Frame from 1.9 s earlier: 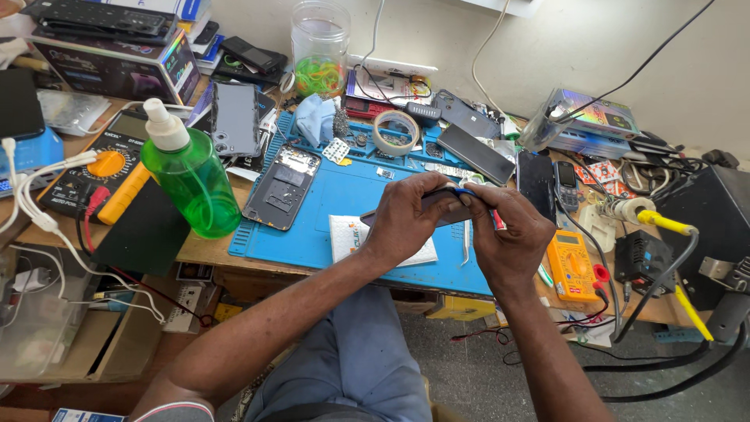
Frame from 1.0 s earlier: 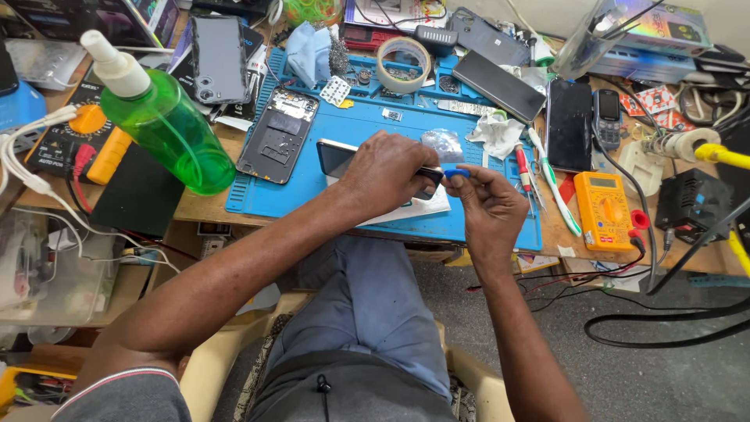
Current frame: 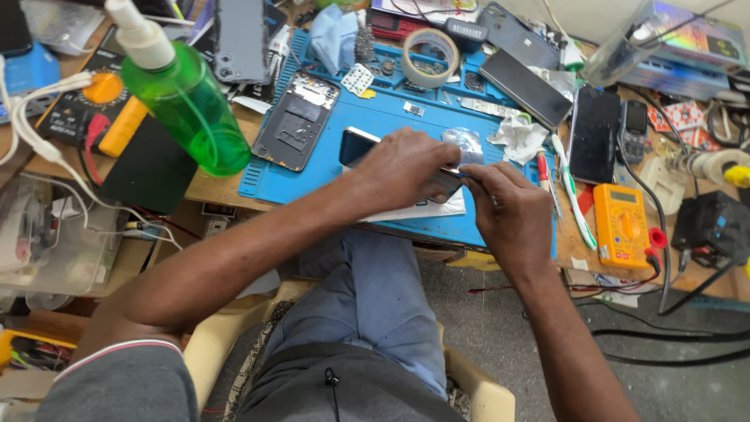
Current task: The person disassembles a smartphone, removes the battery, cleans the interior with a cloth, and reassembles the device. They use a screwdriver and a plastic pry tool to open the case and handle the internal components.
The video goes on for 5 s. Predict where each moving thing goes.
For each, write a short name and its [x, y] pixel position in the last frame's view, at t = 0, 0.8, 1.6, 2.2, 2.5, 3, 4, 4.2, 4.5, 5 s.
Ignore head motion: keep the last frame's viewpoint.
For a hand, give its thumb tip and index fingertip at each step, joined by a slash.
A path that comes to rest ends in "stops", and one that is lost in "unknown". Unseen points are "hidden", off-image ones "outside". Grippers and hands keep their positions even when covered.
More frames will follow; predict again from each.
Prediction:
smartphone: [396, 165] [371, 164] [384, 166] [400, 156] [410, 153] [416, 162] [435, 175] [427, 172] [431, 174] [421, 161]
blue plastic pry pick: [458, 172] hidden hidden [436, 132] [452, 128] [455, 134] [471, 151] [468, 149] [468, 153] [466, 158]
left hand: [441, 189]/[442, 166] [380, 169]/[380, 152] [368, 164]/[371, 154] [408, 147]/[409, 125] [422, 146]/[422, 123] [431, 153]/[430, 133] [449, 174]/[451, 134] [447, 163]/[446, 142] [456, 168]/[451, 151] [443, 172]/[450, 140]
right hand: [465, 178]/[465, 164] [389, 164]/[379, 154] [342, 148]/[329, 139] [435, 140]/[442, 120] [447, 137]/[458, 119] [452, 139]/[463, 128] [481, 155]/[477, 136] [479, 155]/[476, 138] [459, 157]/[451, 137] [462, 161]/[472, 151]

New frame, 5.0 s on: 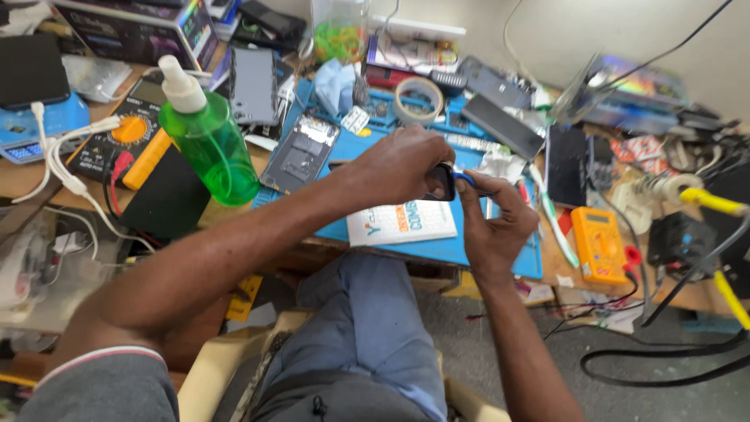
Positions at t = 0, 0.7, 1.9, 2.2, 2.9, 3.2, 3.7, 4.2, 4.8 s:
smartphone: [422, 183] [385, 182] [368, 186] [354, 182] [351, 177] [376, 180] [400, 196] [418, 183] [419, 184]
blue plastic pry pick: [463, 178] [455, 189] hidden hidden hidden hidden [437, 171] [466, 172] [462, 167]
left hand: [442, 192]/[448, 164] [420, 207]/[425, 190] [365, 185]/[364, 176] [366, 182]/[367, 172] [366, 182]/[364, 172] [365, 179]/[367, 166] [414, 185]/[421, 158] [446, 186]/[437, 169] [448, 193]/[436, 171]
right hand: [459, 181]/[468, 172] [450, 193]/[455, 184] [380, 179]/[375, 174] [362, 175]/[348, 164] [353, 169]/[344, 160] [340, 167]/[326, 158] [432, 172]/[445, 161] [459, 174]/[471, 165] [459, 171]/[467, 161]

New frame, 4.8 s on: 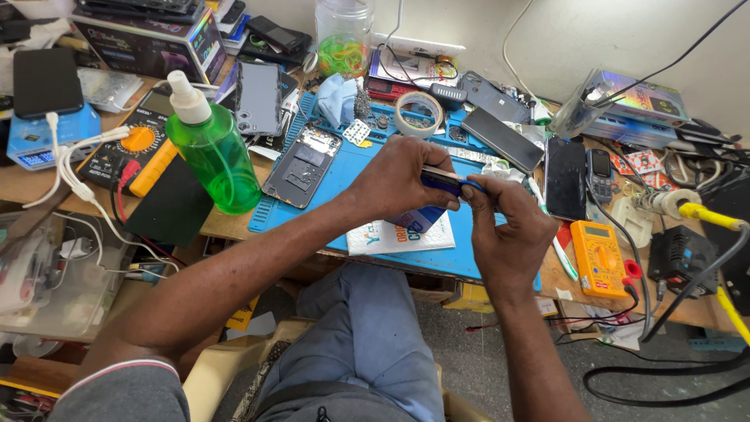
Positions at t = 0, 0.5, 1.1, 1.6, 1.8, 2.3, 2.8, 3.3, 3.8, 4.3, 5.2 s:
smartphone: [429, 202] [416, 189] [400, 211] [396, 213] [396, 214] [397, 220] [398, 222] [397, 221] [395, 223] stops
blue plastic pry pick: [471, 185] [480, 207] [455, 193] [431, 179] stops
hollow grey phone frame: hidden hidden [393, 208] [378, 205] [378, 204] [377, 210] [378, 212] [380, 212] [376, 214] [377, 214] [369, 192]
black motherboard cover: hidden hidden [365, 205] [362, 211] [362, 212] [363, 223] [367, 221] [365, 221] [365, 220] [364, 222] [357, 217]
left hand: [457, 210]/[445, 189] [426, 219]/[427, 198] [350, 229]/[364, 214] [349, 236]/[367, 193] [349, 234]/[369, 192] [340, 259]/[379, 223] [350, 226]/[381, 224] [347, 219]/[380, 223] [347, 220]/[375, 223] [346, 222]/[379, 221] [341, 222]/[348, 162]
right hand: [469, 188]/[476, 179] [474, 215]/[478, 192] [426, 251]/[417, 184] [425, 247]/[414, 184] [420, 249]/[413, 184] [407, 257]/[405, 195] [405, 259]/[407, 198] [407, 258]/[408, 197] [404, 258]/[408, 197] [403, 257]/[408, 197] [399, 231]/[403, 172]

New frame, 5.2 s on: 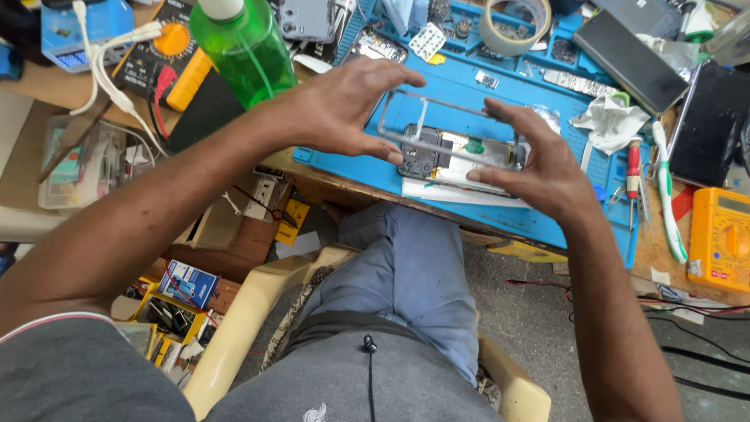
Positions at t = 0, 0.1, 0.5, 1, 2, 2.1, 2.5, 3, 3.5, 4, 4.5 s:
smartphone: [459, 162] [459, 162] [466, 161] [470, 165] [473, 156] [472, 153] [465, 165] [471, 166] [462, 161] stops
hollow grey phone frame: [451, 130] [448, 134] [465, 125] stops
black motherboard cover: [420, 154] [420, 154] [430, 151] [434, 156] [434, 153] [435, 150] [427, 160] [430, 162] [382, 131] hidden hidden
metal tweezers: [585, 159] [585, 159] [585, 159] [585, 159] [585, 159] [585, 159] [585, 159] [585, 159] [585, 159] [585, 175] [570, 191]
left hand: [397, 159]/[418, 78] [399, 159]/[416, 96] [412, 168]/[420, 143] [419, 175]/[425, 139] [426, 148]/[424, 129] [427, 152]/[428, 129] [419, 186]/[437, 128] [422, 189]/[443, 129] [376, 163]/[392, 96] [404, 193]/[423, 133] [415, 197]/[426, 159]
right hand: [468, 179]/[489, 99] [468, 173]/[489, 99] [483, 154]/[500, 113] [478, 162]/[501, 116] [519, 178]/[519, 154] [476, 186]/[470, 168] [479, 175]/[475, 154] [460, 184]/[454, 158] [490, 184]/[487, 170] [581, 191]/[595, 179] [548, 202]/[565, 192]

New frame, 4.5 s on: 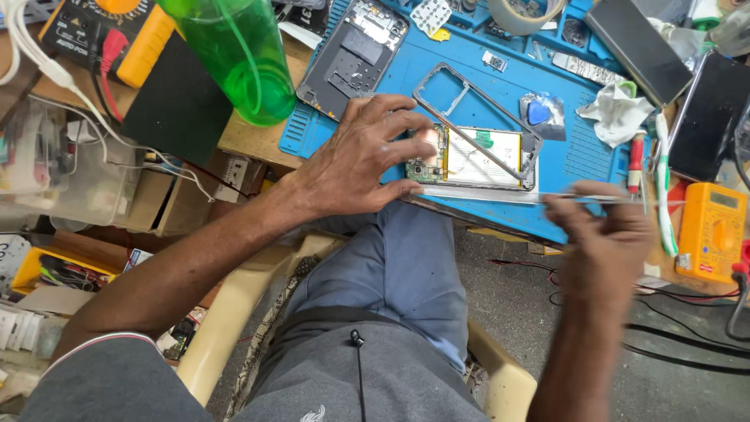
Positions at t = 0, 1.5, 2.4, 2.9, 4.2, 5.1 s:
smartphone: [469, 158] [466, 151] [492, 166] [492, 166] [477, 157] [498, 156]
hollow grey phone frame: [476, 123] [476, 123] [520, 111] [533, 98] stops
metal tweezers: [589, 198] [478, 188] [614, 196] stops
left hand: [414, 194]/[428, 154] [412, 187]/[425, 163] [438, 75]/[466, 80] [490, 30]/[509, 19] [421, 122]/[411, 70] [444, 121]/[514, 125]
right hand: [552, 200]/[570, 190] [456, 181]/[462, 170] [602, 189]/[629, 166] [568, 193]/[580, 169] [492, 198]/[499, 120] [521, 130]/[531, 83]

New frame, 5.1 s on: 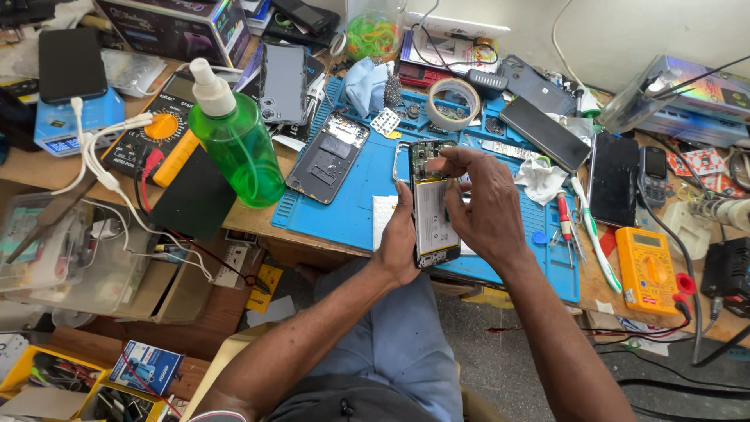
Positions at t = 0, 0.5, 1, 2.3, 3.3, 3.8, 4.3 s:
smartphone: [435, 203] [429, 198] [434, 200] [438, 201] [435, 203] [432, 201] [418, 237]
left hand: [400, 184]/[456, 183] [398, 183]/[451, 182] [398, 180]/[456, 182] [410, 190]/[454, 186] [410, 186]/[460, 188] [405, 183]/[457, 190] [413, 217]/[409, 182]
right hand: [454, 185]/[450, 152] [453, 185]/[444, 155] [470, 181]/[470, 141] [449, 173]/[465, 153] [460, 201]/[460, 175] [455, 209]/[451, 174] [429, 258]/[441, 240]

